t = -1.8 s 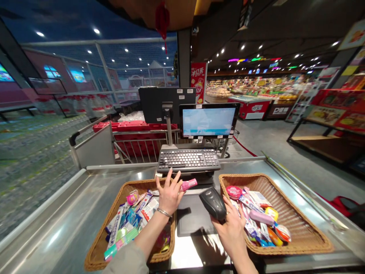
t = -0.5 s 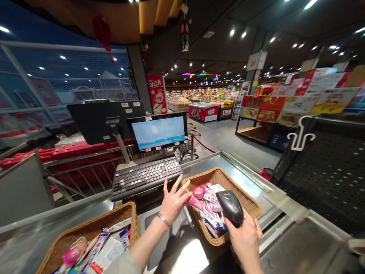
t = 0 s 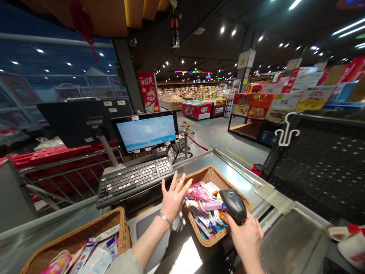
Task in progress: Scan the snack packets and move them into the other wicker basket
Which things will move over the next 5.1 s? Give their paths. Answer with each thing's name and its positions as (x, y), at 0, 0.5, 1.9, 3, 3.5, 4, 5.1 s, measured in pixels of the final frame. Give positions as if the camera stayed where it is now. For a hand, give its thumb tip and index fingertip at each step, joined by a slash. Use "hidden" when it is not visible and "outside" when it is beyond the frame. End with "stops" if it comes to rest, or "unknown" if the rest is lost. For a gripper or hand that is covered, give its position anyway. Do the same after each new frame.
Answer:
black handheld barcode scanner: (233, 205) (213, 199) (147, 219) (149, 219) (145, 221) (147, 223) (147, 230)
white and orange Kinder chocolate box: (97, 263) (97, 263) (97, 263) (97, 263) (90, 267) (76, 265) (77, 245)
left hand: (185, 193)/(191, 181) (167, 201)/(167, 185) outside/(76, 259) outside/(106, 252) outside/(99, 250) outside/(84, 247) (81, 253)/(76, 229)
right hand: (227, 211)/(232, 211) (208, 206)/(214, 206) (140, 234)/(151, 226) (141, 233)/(153, 225) (137, 235)/(150, 227) (139, 237)/(151, 227) (145, 246)/(149, 234)

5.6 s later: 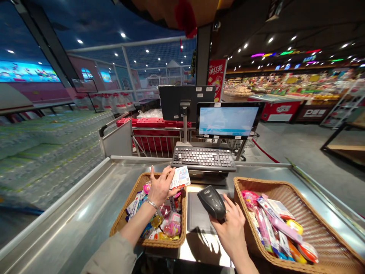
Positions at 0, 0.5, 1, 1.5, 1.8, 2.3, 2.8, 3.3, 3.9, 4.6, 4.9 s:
black handheld barcode scanner: (212, 202) (210, 205) (209, 205) (209, 205) (213, 204) (227, 202) (246, 206) (265, 213) (305, 228) (363, 257) (358, 254)
white and orange Kinder chocolate box: (180, 177) (183, 177) (183, 176) (183, 176) (185, 175) (193, 176) (206, 178) (219, 180) (235, 186) (263, 199) (260, 196)
left hand: (178, 185)/(176, 168) (181, 184)/(179, 168) (180, 183)/(178, 167) (181, 182)/(178, 167) (182, 182)/(181, 166) (192, 183)/(191, 166) (205, 184)/(205, 166) (219, 186)/(221, 168) (242, 194)/(244, 173) (271, 204)/(278, 185) (268, 197)/(270, 178)
right hand: (212, 214)/(213, 204) (214, 219)/(211, 210) (213, 218)/(210, 210) (213, 218)/(210, 210) (216, 215)/(214, 207) (227, 212)/(230, 203) (242, 213)/(247, 205) (260, 220)/(269, 210) (296, 233)/(308, 228) (345, 255)/(357, 263) (339, 251)/(349, 258)

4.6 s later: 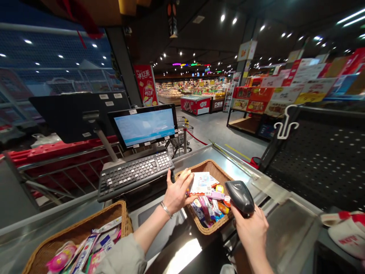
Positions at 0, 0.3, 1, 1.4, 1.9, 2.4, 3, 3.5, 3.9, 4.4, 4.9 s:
black handheld barcode scanner: (240, 197) (238, 196) (190, 193) (165, 202) (149, 213) (145, 220) (148, 220) (148, 222) stops
left hand: (195, 191)/(194, 174) (194, 185)/(190, 169) (156, 207)/(147, 188) (128, 227)/(116, 207) (95, 253)/(100, 228) (97, 254)/(113, 238) (104, 250)/(113, 244) (87, 256)/(95, 258) (60, 272)/(66, 272) outside outside
right hand: (232, 204)/(240, 202) (230, 202)/(238, 200) (184, 202)/(191, 194) (160, 214)/(167, 207) (144, 226)/(152, 216) (141, 232)/(148, 221) (145, 233)/(152, 221) (146, 235)/(151, 224) (143, 238)/(148, 227) (145, 237)/(151, 227) (145, 237)/(151, 226)

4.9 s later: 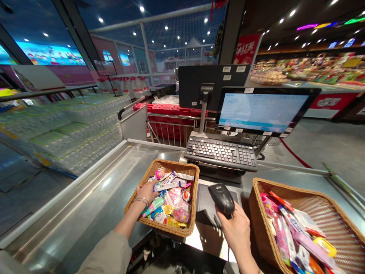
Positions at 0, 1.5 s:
left hand: (157, 193)/(159, 183) (175, 188)/(177, 174)

